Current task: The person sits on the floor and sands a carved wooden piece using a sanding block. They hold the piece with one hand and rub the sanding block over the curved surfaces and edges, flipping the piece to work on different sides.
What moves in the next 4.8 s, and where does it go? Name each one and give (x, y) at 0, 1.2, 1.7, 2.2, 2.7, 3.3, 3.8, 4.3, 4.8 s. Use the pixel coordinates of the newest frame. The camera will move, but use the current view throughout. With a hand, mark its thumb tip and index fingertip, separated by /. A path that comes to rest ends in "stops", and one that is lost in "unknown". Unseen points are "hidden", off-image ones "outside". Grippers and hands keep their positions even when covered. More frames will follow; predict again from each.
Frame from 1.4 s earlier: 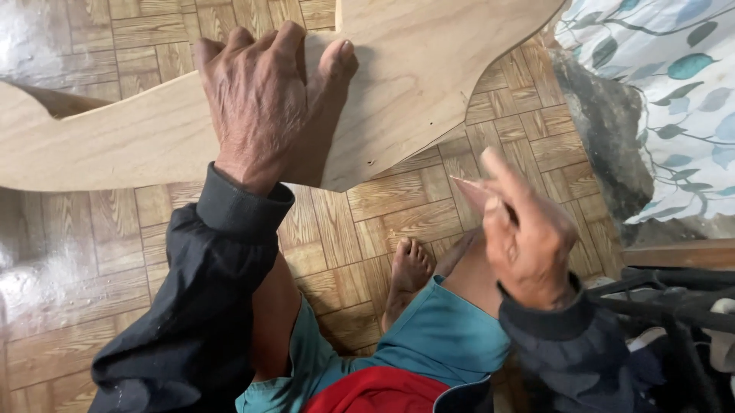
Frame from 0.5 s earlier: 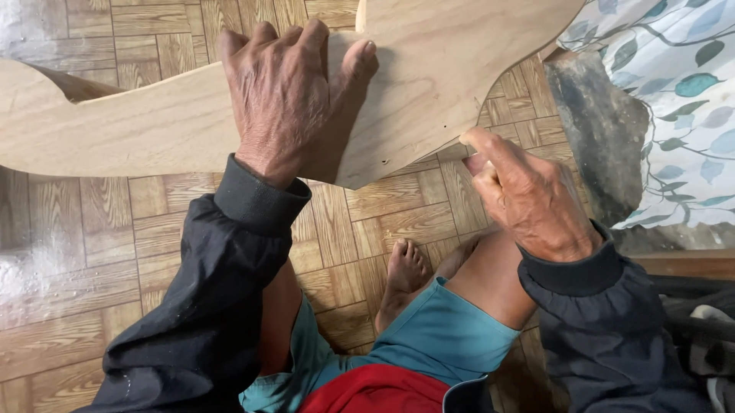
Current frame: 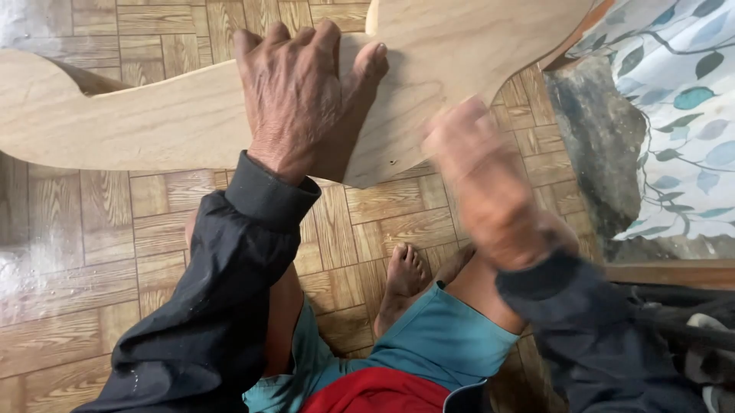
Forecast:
carved wooden piece: (370, 112) (370, 99) (373, 108) (363, 110) (359, 117) (344, 112) (342, 102) (347, 96) (348, 88)
reddish sanding block: (450, 132) (475, 86) (454, 81) (468, 79) (479, 25) (504, 11) (518, 18) (477, 22) (406, 43)
left hand: (380, 49)/(332, 76) (384, 34)/(329, 68) (381, 33)/(331, 78) (358, 42)/(333, 71) (354, 57)/(323, 79) (339, 34)/(313, 81) (337, 23)/(312, 71) (343, 17)/(310, 67) (340, 9)/(305, 66)
right hand: (469, 157)/(436, 134) (478, 116)/(452, 92) (457, 117)/(437, 85) (477, 108)/(446, 70) (474, 46)/(451, 17) (477, 44)/outside (501, 47)/(487, 5) (473, 50)/(444, 14) (405, 64)/(386, 19)

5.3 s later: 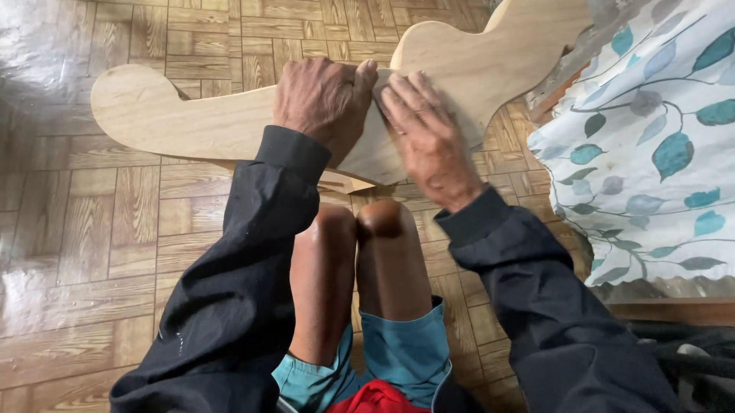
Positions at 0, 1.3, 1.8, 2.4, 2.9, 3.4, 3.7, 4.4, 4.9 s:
carved wooden piece: (372, 128) (370, 126) (369, 127) (366, 132) (367, 134) (365, 137) (363, 139) (366, 143) (364, 145)
reddish sanding block: (402, 103) (396, 136) (452, 56) (403, 93) (476, 56) (413, 65) (420, 62) (430, 57) (590, 18)
left hand: (372, 62)/(339, 110) (363, 74)/(343, 119) (355, 74)/(340, 117) (352, 85)/(344, 108) (355, 75)/(341, 120) (353, 75)/(340, 123) (350, 79)/(338, 125) (352, 81)/(338, 128) (350, 80)/(334, 132)
right hand: (401, 117)/(391, 86) (408, 154)/(386, 134) (433, 73)/(424, 46) (407, 98)/(392, 71) (451, 76)/(443, 47) (412, 81)/(395, 54) (417, 74)/(406, 44) (424, 68)/(412, 35) (581, 40)/outside

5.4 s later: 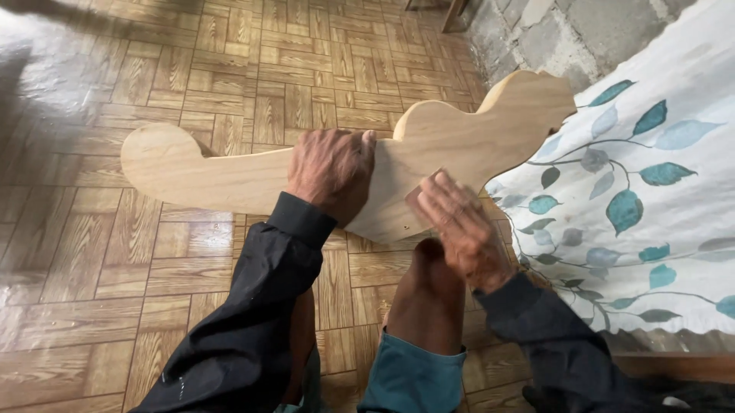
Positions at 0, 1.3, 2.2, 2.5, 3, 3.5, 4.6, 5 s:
carved wooden piece: (379, 188) (375, 190) (383, 181) (386, 189) (394, 197) (389, 207) stops
reddish sanding block: (427, 197) (556, 96) (607, 159) (510, 145) (585, 124) (595, 122) (586, 111) (592, 123)
left hand: (373, 137)/(354, 173) (373, 141)/(350, 176) (380, 135)/(354, 170) (391, 142)/(357, 170) (411, 161)/(365, 181) (403, 166)/(355, 184) stops
right hand: (434, 216)/(421, 193) (552, 109)/(549, 86) (599, 171)/(608, 147) (504, 154)/(499, 130) (577, 127)/(577, 105) (598, 121)/(591, 103) (595, 110)/(589, 91) (603, 123)/(597, 102)

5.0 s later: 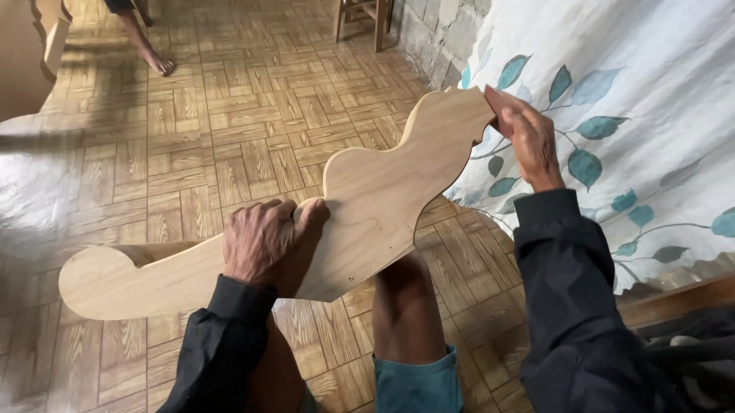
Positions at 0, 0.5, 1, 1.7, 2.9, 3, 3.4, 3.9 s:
reddish sanding block: (496, 108) (493, 106) (488, 95) (477, 95) (468, 80) (466, 84) (484, 99) (491, 100)
left hand: (323, 202)/(291, 231) (319, 204)/(285, 237) (321, 201)/(289, 239) (326, 203)/(292, 230) (308, 205)/(283, 224) (306, 209)/(288, 224) (302, 214)/(287, 229) (308, 205)/(287, 228)
right hand: (505, 106)/(495, 88) (500, 107)/(484, 88) (490, 92)/(477, 83) (487, 92)/(478, 77) (479, 79)/(470, 67) (480, 84)/(473, 71) (490, 92)/(482, 75) (494, 93)/(482, 80)

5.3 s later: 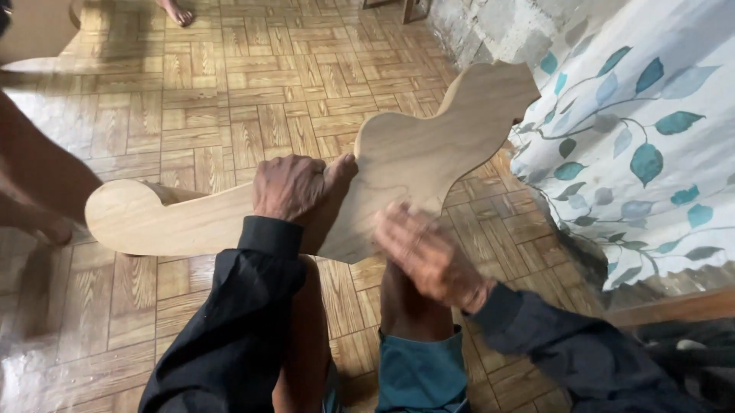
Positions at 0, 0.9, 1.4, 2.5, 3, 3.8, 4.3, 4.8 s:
reddish sanding block: (397, 227) (490, 190) (459, 195) (413, 214) (442, 191) (406, 208) (409, 179) (440, 113)
left hand: (352, 162)/(318, 188) (359, 152)/(320, 189) (358, 147)/(317, 189) (358, 150)/(323, 180) (349, 150)/(317, 181) (349, 150)/(316, 181) (355, 152)/(321, 181) (354, 154)/(318, 192)
right hand: (397, 250)/(378, 226) (493, 199)/(498, 192) (453, 202)/(457, 181) (416, 233)/(407, 213) (438, 217)/(426, 197) (423, 227)/(399, 205) (420, 198)/(400, 179) (442, 128)/(434, 104)

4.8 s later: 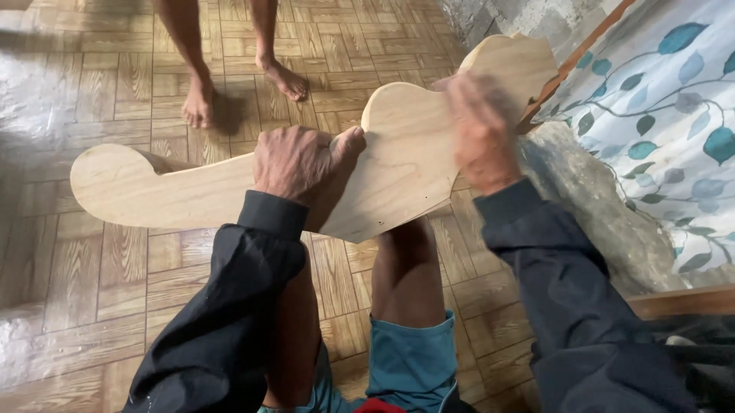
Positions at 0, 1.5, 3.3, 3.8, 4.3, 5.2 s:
carved wooden piece: (356, 184) (349, 201) (409, 167) (404, 171) (402, 174) (397, 175)
reddish sanding block: (457, 92) (511, 49) (361, 202) (337, 214) (362, 212) (416, 160)
left hand: (364, 132)/(322, 170) (93, 231)/(45, 220) (230, 206)/(221, 155) (266, 261)/(234, 162) (278, 272)/(237, 164) (278, 264)/(232, 171)
right hand: (457, 108)/(451, 81) (510, 70)/(510, 38) (380, 229)/(362, 200) (368, 250)/(337, 215) (387, 244)/(366, 215) (414, 194)/(402, 162)

